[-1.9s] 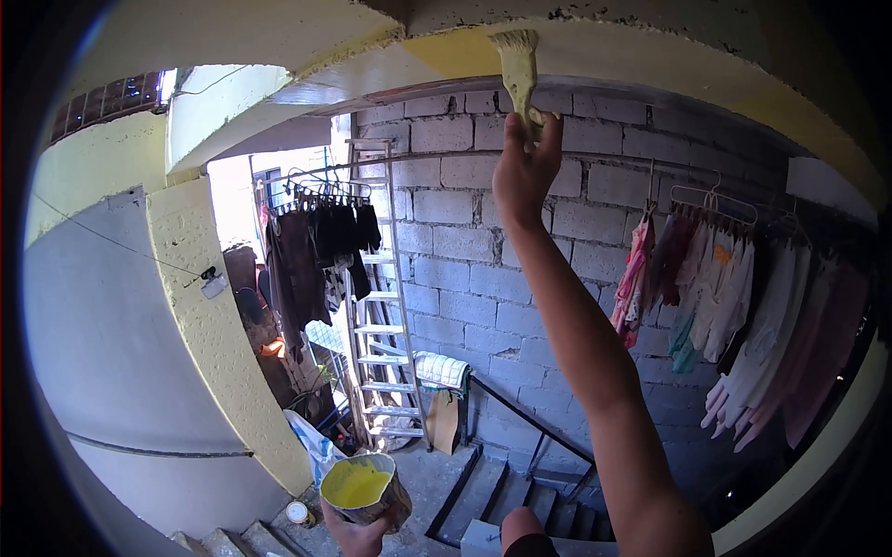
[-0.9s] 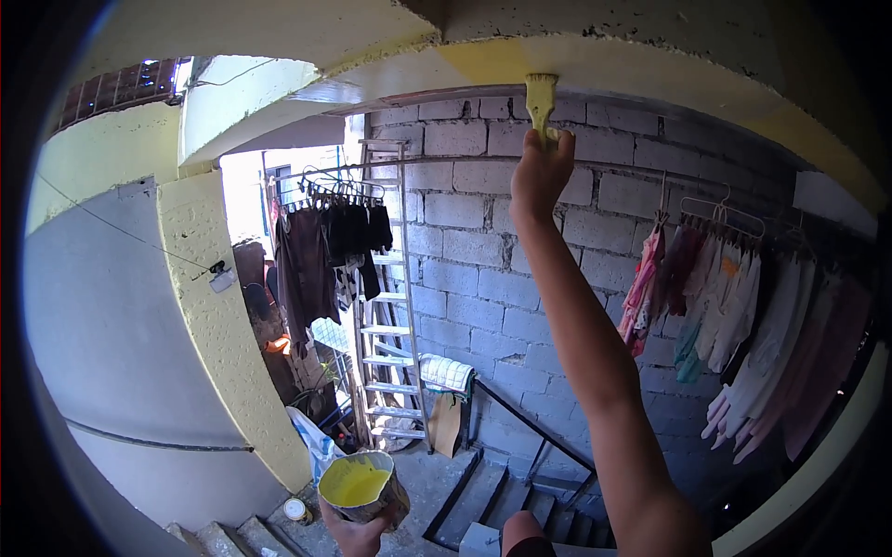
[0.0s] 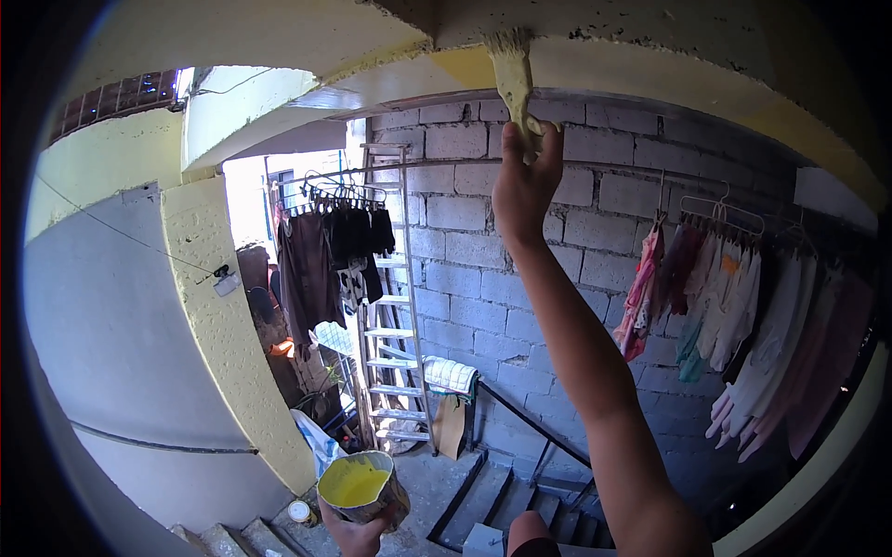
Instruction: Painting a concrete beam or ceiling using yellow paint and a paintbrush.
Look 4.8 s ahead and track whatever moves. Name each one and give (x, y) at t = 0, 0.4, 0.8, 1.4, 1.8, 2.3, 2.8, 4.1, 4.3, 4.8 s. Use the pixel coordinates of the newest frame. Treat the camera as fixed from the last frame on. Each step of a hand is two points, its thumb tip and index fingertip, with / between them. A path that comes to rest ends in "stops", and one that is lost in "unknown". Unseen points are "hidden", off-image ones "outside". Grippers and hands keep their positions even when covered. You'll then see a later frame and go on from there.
yellow-coated paintbrush: (514, 84) (528, 98) (528, 110) (509, 96) (475, 90) (489, 83) (515, 102) (462, 534) stops
cut-open container of yellow paint: (361, 489) (365, 484) (365, 480) (361, 490) (349, 499) (350, 492) (355, 484) (437, 545) stops
left hand: (382, 507)/(339, 479) (383, 501)/(344, 474) (382, 497)/(335, 472) (384, 507)/(332, 479) (379, 517)/(324, 483) (380, 513)/(324, 481) (385, 501)/(330, 475) (449, 554)/(402, 528) (447, 555)/(400, 530) outside/(408, 528)
right hand: (515, 122)/(521, 127) (525, 131)/(531, 134) (526, 136)/(535, 139) (507, 128)/(516, 135) (477, 136)/(488, 141) (489, 126)/(498, 127) (511, 129)/(519, 133) (492, 529)/(498, 520) (485, 531)/(493, 522) (490, 545)/(488, 534)

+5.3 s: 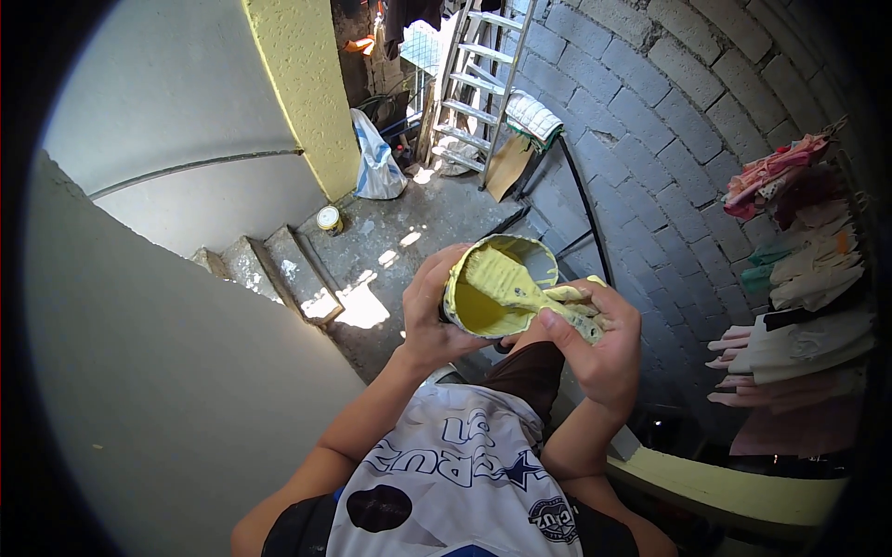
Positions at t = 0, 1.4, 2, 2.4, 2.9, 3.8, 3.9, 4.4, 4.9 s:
cut-open container of yellow paint: (499, 285) (438, 194) (441, 188) (437, 187) (435, 189) (414, 202) stops
left hand: (514, 333)/(474, 252) (474, 211)/(421, 175) (469, 211)/(421, 174) (468, 211)/(415, 175) (468, 214)/(416, 175) (451, 227)/(391, 189) (452, 227)/(392, 187) (451, 226)/(392, 187) (456, 228)/(399, 184)

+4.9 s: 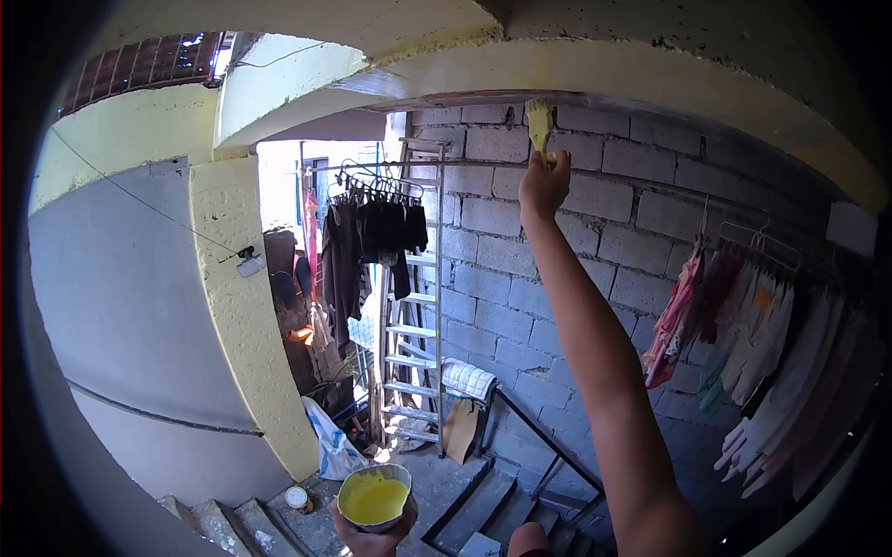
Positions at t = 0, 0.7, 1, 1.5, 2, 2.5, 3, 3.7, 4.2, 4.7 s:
yellow-coated paintbrush: (539, 130) (510, 96) (482, 107) (536, 98) (455, 118) (444, 105) (516, 129) (577, 135) (538, 447) (527, 554)
cut-open container of yellow paint: (374, 499) (361, 505) (363, 508) (365, 510) (377, 518) (369, 518) (365, 516) (367, 513) (403, 514) (464, 546)
left hand: (409, 516)/(354, 488) (394, 521)/(337, 497) (394, 521)/(340, 502) (402, 525)/(341, 500) (412, 527)/(352, 509) (406, 524)/(348, 508) (398, 526)/(342, 507) (403, 525)/(351, 506) (427, 530)/(381, 505) outside/(449, 529)
right hand: (538, 150)/(548, 156) (503, 125)/(514, 137) (484, 145)/(495, 157) (531, 127)/(543, 135) (461, 147)/(472, 155) (448, 129)/(460, 127) (512, 170)/(522, 177) (575, 155)/(584, 163) (563, 467)/(568, 459) outside/(557, 553)

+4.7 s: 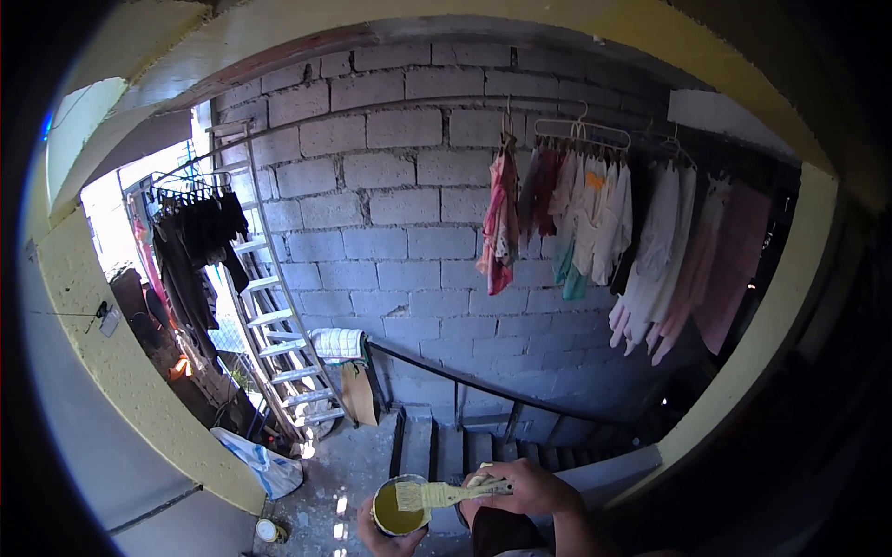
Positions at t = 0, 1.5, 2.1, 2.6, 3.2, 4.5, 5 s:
yellow-coated paintbrush: (446, 494) (467, 514) (496, 505) (495, 495) (528, 476) outside outside
cut-open container of yellow paint: (400, 507) (424, 514) (449, 498) (446, 485) (467, 471) (489, 399) (485, 404)
left hand: (423, 521)/(378, 497) (451, 531)/(408, 500) (473, 513)/(434, 483) (469, 501)/(428, 471) (488, 490)/(451, 453) (513, 417)/(477, 373) (505, 423)/(470, 383)
right hand: (476, 499)/(475, 483) (498, 529)/(490, 504) (537, 527)/(528, 504) (542, 523)/(536, 501) (582, 498)/(587, 476) unknown

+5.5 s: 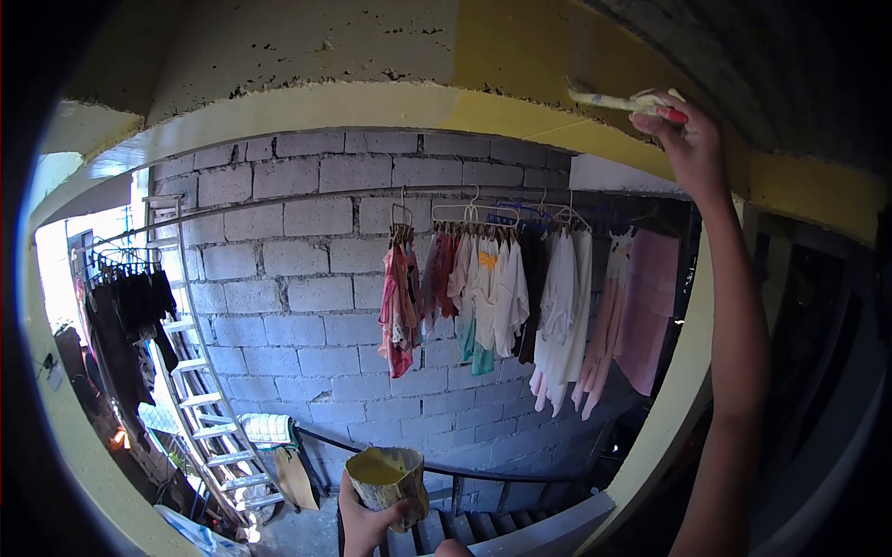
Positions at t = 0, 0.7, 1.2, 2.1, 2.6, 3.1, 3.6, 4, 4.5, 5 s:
yellow-coated paintbrush: (620, 102) (610, 10) (617, 94) (599, 8) outside outside outside (606, 8) outside outside
cut-open container of yellow paint: (387, 485) (373, 486) (369, 496) (372, 491) (366, 491) (361, 489) (363, 490) (362, 492) (354, 501) (346, 507)
left hand: (409, 502)/(375, 464) (400, 505)/(361, 466) (395, 514)/(353, 477) (396, 509)/(357, 471) (385, 505)/(349, 473) (379, 502)/(346, 473) (379, 503)/(345, 474) (381, 505)/(345, 474) (372, 513)/(336, 485) (373, 521)/(328, 488)
right hand: (638, 112)/(640, 90) (625, 17)/(638, 7) (637, 105)/(640, 80) (626, 1)/outside (624, 6)/outside (615, 9)/outside (599, 2)/outside (620, 13)/outside outside outside

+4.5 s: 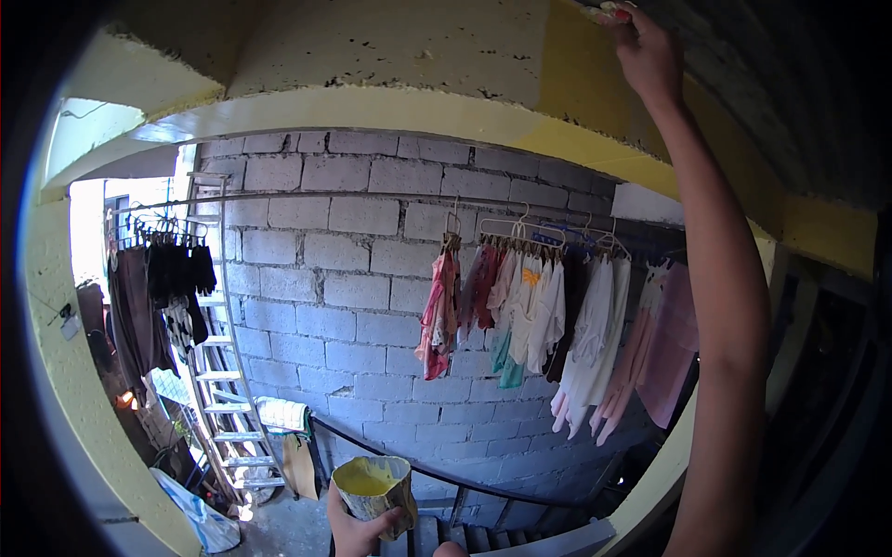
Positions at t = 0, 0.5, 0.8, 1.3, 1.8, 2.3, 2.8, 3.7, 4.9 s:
yellow-coated paintbrush: (601, 14) outside (632, 21) (677, 57) (438, 542) outside outside (430, 556) (568, 373)
cut-open container of yellow paint: (375, 493) (367, 497) (372, 493) (370, 506) (391, 549) outside outside (392, 547) (401, 493)
left hand: (392, 507)/(359, 475) (393, 514)/(351, 477) (392, 506)/(353, 474) (401, 529)/(355, 487) outside/(354, 527) outside/(360, 552) outside/(369, 548) outside/(362, 533) (417, 514)/(386, 472)
right hand: (620, 20)/(613, 5) outside (650, 26)/(661, 21) (700, 70)/(707, 68) outside/(506, 533) outside outside outside/(471, 547) (597, 411)/(637, 380)

